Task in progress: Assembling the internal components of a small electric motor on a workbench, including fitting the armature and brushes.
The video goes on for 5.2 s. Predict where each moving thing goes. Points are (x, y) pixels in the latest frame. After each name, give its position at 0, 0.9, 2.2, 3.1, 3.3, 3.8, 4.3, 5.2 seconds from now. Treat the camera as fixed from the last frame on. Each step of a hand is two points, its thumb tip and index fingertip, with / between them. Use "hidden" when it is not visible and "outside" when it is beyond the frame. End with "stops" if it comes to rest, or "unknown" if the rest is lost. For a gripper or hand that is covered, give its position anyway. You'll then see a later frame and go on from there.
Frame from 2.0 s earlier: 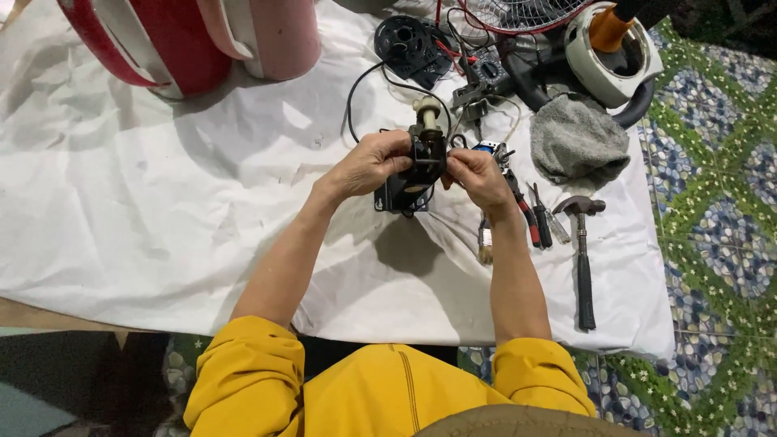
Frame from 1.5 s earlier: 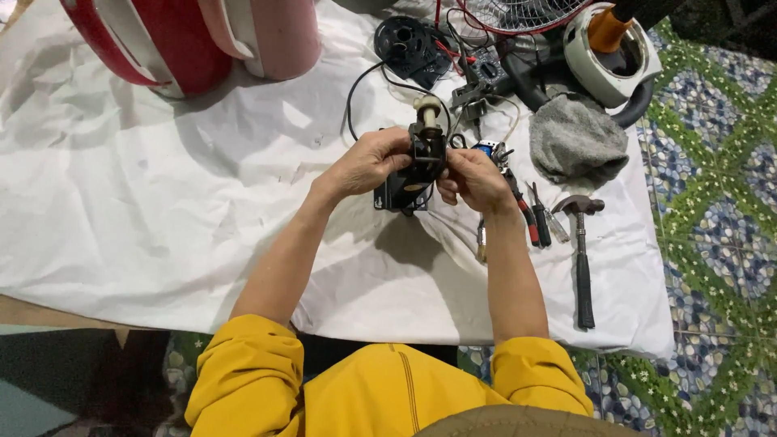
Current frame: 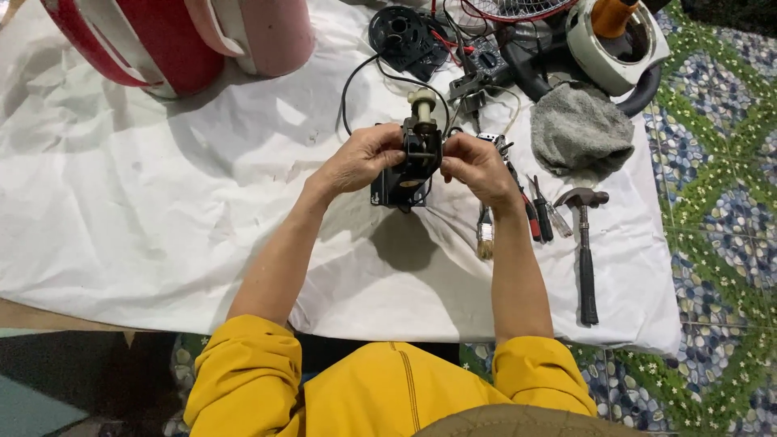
black motor assembly with cream spool: (410, 164) (410, 165) (412, 164) (430, 147) stops
left hand: (410, 152)/(407, 152) (409, 152)/(408, 152) (404, 154)/(402, 147) (439, 159)/(426, 122) stops
right hand: (437, 160)/(439, 158) (435, 160)/(435, 155) (443, 149)/(439, 164) (442, 143)/(434, 158) (438, 149)/(435, 157) (436, 159)/(437, 147) (435, 163)/(439, 143) (439, 154)/(439, 151)

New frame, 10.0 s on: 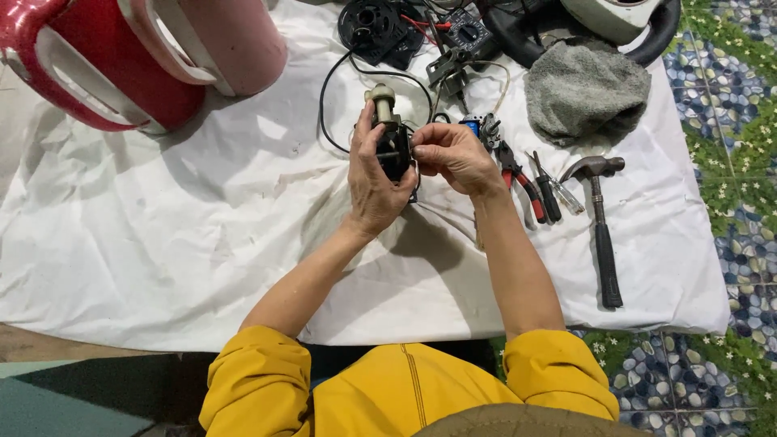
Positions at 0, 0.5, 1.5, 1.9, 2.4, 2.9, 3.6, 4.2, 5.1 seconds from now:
black motor assembly with cream spool: (393, 149) (384, 162) stops
long metal bolt: (387, 154) (385, 156) (386, 153) (386, 156) (388, 154) (383, 156) (380, 161) (376, 161) (363, 159)
left hand: (410, 156)/(385, 125) (360, 160)/(350, 132) (366, 157)/(363, 151) (367, 162)/(364, 152) (364, 164)/(368, 155) (362, 162)/(359, 155) (360, 157)/(361, 154) (357, 157)/(357, 157) (345, 157)/(347, 153)
right hand: (413, 151)/(413, 146) (419, 141)/(416, 138) (417, 137)/(416, 135) (416, 142)/(414, 140) (415, 136)/(414, 133) (415, 132)/(413, 130) stops

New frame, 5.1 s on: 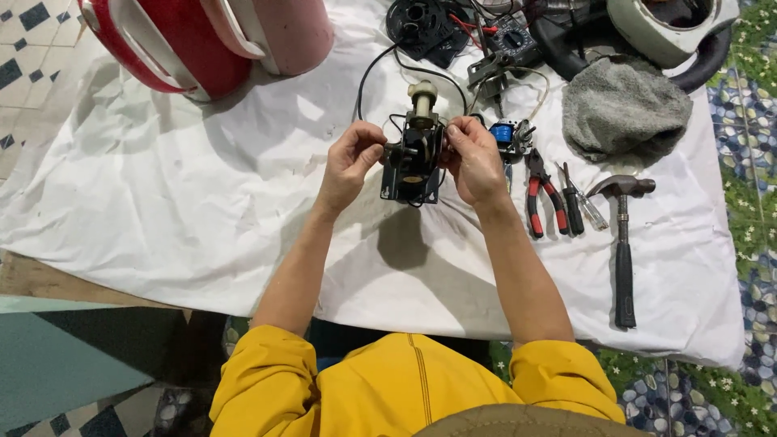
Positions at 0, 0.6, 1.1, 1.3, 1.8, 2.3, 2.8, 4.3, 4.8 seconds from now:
long metal bolt: (398, 148) (366, 137) (402, 208) (420, 221) (427, 218) stops
small paintbrush: (509, 175) (509, 175) (509, 175) (509, 175) (508, 212) (528, 208) (465, 188) (462, 189) (453, 192)
left hand: (381, 144)/(384, 140) (344, 123)/(347, 130) (387, 191)/(386, 193) (409, 208)/(408, 209) (426, 226)/(422, 218) (428, 233)/(427, 220) (424, 227)/(426, 208) (422, 230)/(424, 217) (425, 230)/(424, 222)
right hand: (453, 126)/(452, 125) (462, 127)/(461, 123) (458, 190)/(452, 188) (454, 195)/(451, 194) (499, 193)/(510, 196) (509, 190)/(506, 180) (460, 187)/(462, 178) (446, 199)/(446, 196) (434, 200)/(436, 197)

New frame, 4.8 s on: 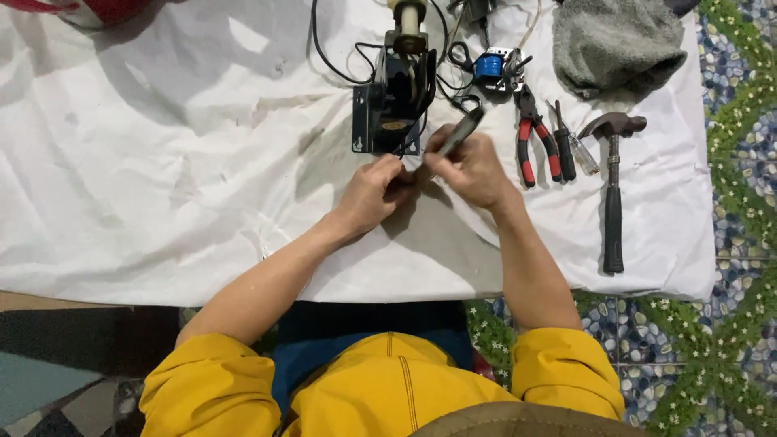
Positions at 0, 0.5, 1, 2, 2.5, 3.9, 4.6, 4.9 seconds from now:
small paintbrush: (447, 146) (463, 137) (455, 142) (462, 135) (445, 143) (462, 137) (456, 137) (455, 135)
left hand: (408, 192)/(407, 182) (408, 192)/(405, 181) (405, 179)/(405, 179) (412, 179)/(403, 176) (406, 178)/(401, 177) (395, 181)/(397, 171) (395, 179)/(395, 169) (400, 176)/(397, 169)
right hand: (421, 157)/(422, 152) (444, 142)/(442, 138) (433, 147)/(432, 145) (441, 139)/(439, 138) (425, 153)/(422, 148) (441, 142)/(436, 146) (433, 140)/(432, 140) (447, 132)/(439, 131)

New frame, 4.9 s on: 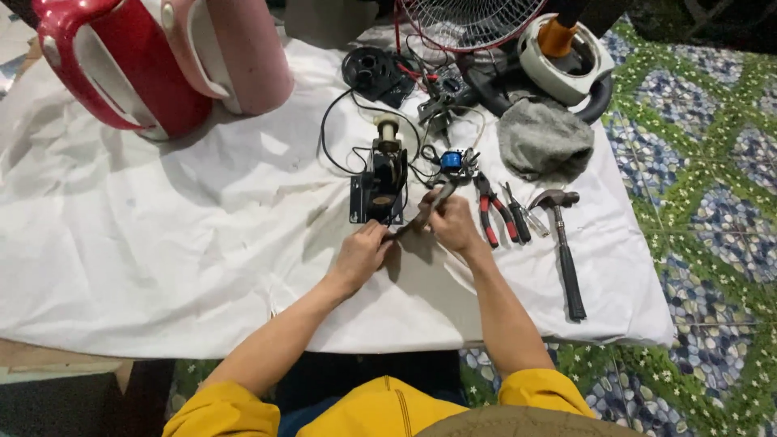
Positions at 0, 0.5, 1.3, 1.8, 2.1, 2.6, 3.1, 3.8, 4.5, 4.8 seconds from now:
long metal bolt: (391, 237) (394, 233) (394, 232) (391, 231) (391, 232) (390, 233) (390, 238) (348, 163) (356, 172) (358, 170)
small paintbrush: (430, 206) (428, 210) (426, 211) (436, 206) (419, 218) (435, 209) (443, 200) (419, 238) hidden hidden
left hand: (389, 243)/(387, 236) (390, 245)/(384, 244) (391, 251)/(388, 238) (378, 237)/(379, 232) (379, 236)/(378, 234) (379, 233)/(378, 232) (379, 235)/(375, 237) (329, 163)/(337, 156) (339, 171)/(344, 166) (340, 169)/(344, 163)
right hand: (424, 205)/(418, 205) (408, 217)/(408, 216) (409, 215)/(409, 215) (426, 205)/(423, 206) (400, 219)/(402, 221) (419, 208)/(420, 210) (432, 200)/(430, 203) (424, 167)/(417, 165) (410, 191)/(411, 176) (410, 192)/(411, 176)

